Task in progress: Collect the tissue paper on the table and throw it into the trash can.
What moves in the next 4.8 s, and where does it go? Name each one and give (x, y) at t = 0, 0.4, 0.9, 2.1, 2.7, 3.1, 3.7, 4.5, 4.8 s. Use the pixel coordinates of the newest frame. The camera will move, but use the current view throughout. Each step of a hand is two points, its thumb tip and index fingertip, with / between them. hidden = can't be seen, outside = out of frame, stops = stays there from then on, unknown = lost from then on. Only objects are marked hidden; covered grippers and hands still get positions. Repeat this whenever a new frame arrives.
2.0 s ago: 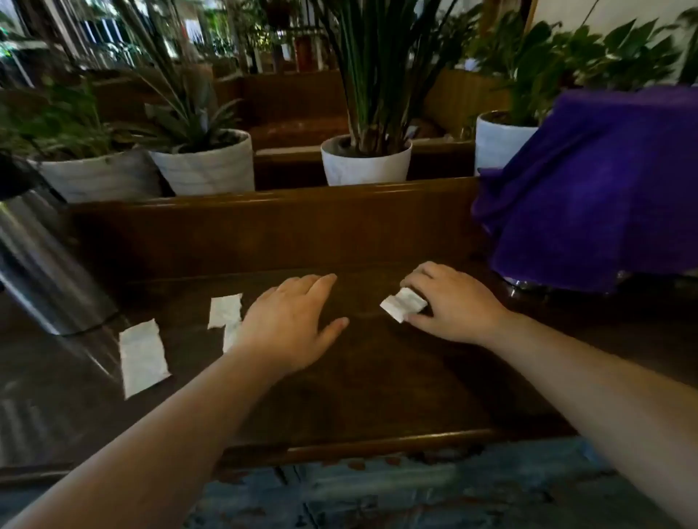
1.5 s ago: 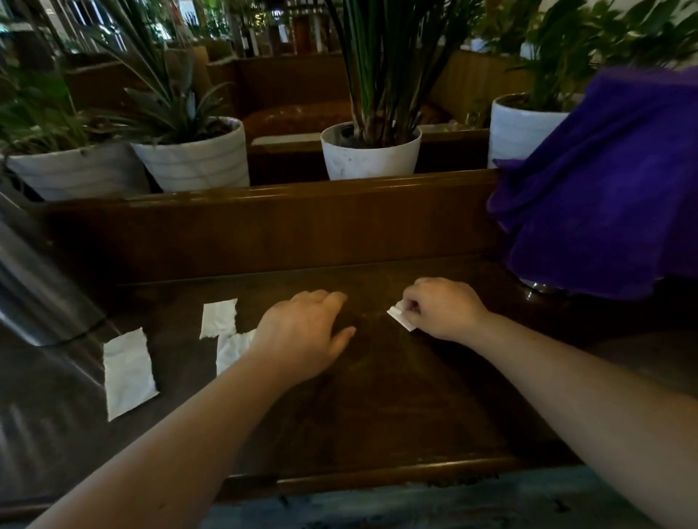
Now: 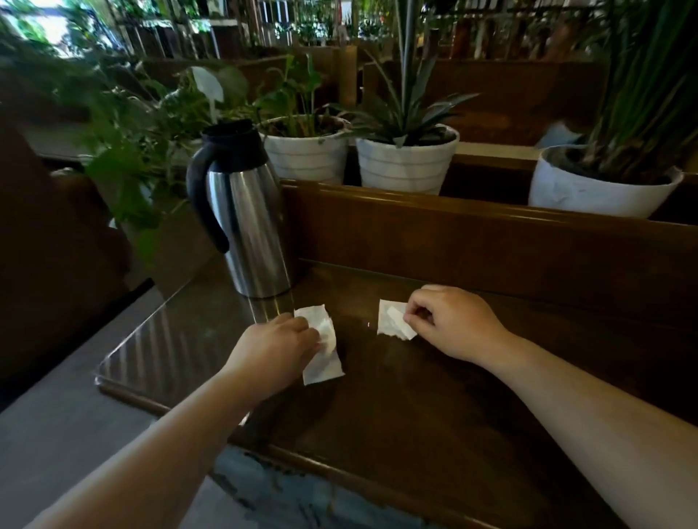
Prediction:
small folded white tissue: (401, 321) (399, 315) (399, 320) outside hidden hidden outside hidden hidden
small square white tissue: (389, 319) (389, 319) (389, 316) outside hidden outside outside hidden hidden
crumpled white tissue piece: (324, 334) (329, 348) (330, 339) outside hidden outside outside hidden hidden
large rectangular white tissue: (321, 349) (318, 334) (322, 331) (670, 511) outside outside outside outside outside
left hand: (324, 342)/(322, 335) (336, 368)/(327, 346) (323, 354)/(321, 348) (658, 525)/(627, 503) outside outside outside outside outside
right hand: (403, 311)/(403, 315) (398, 301)/(398, 305) (379, 332)/(392, 318) outside unknown

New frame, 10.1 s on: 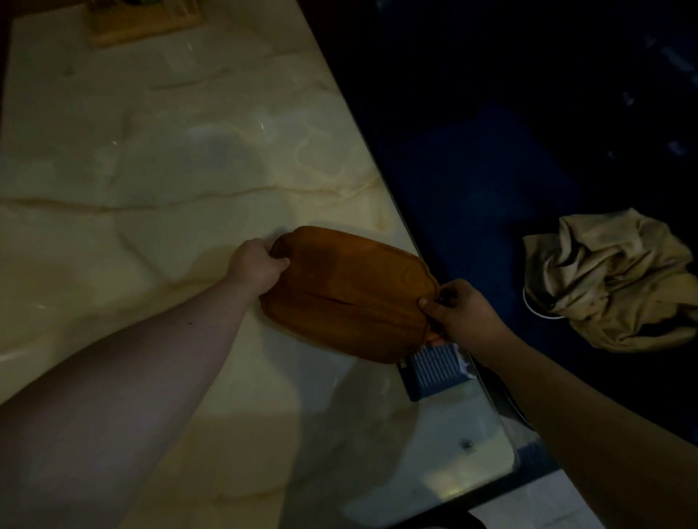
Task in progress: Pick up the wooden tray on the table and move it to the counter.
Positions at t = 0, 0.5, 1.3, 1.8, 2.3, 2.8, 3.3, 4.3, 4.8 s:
plain brown wooden tray: (349, 294) (350, 296) (360, 294) (337, 297) (405, 509) hidden hidden hidden hidden
dark striped wooden tray: hidden hidden (364, 297) (340, 299) (407, 497) hidden hidden hidden hidden
left hand: (289, 258)/(279, 257) (295, 259)/(278, 254) (301, 248)/(283, 254) (227, 267)/(237, 262) (177, 419)/(231, 344) unknown
right hand: (418, 300)/(431, 295) (424, 307)/(435, 304) (425, 291)/(447, 296) (432, 293)/(447, 268) outside unknown

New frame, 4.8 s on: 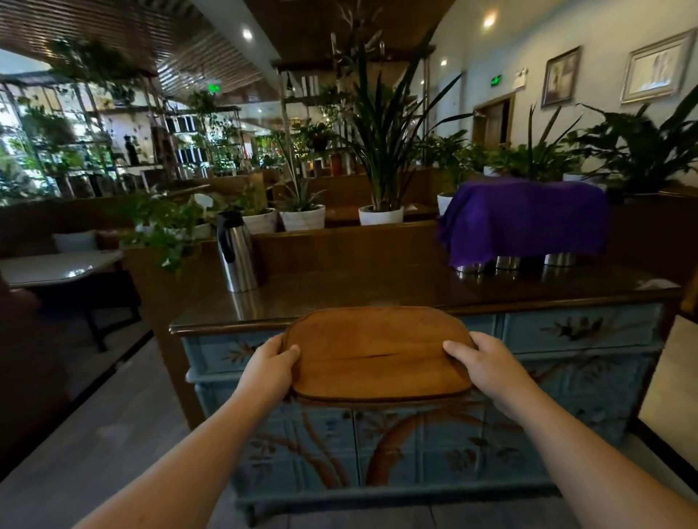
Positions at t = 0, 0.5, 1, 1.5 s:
plain brown wooden tray: (378, 353) (386, 284) (389, 266) (405, 267)
dark striped wooden tray: (378, 359) (386, 288) (389, 269) (405, 270)
left hand: (295, 342)/(300, 336) (337, 279)/(333, 278) (355, 261)/(353, 262) (373, 263)/(367, 263)
right hand: (442, 336)/(438, 343) (423, 272)/(430, 278) (419, 256)/(425, 261) (431, 257)/(439, 265)

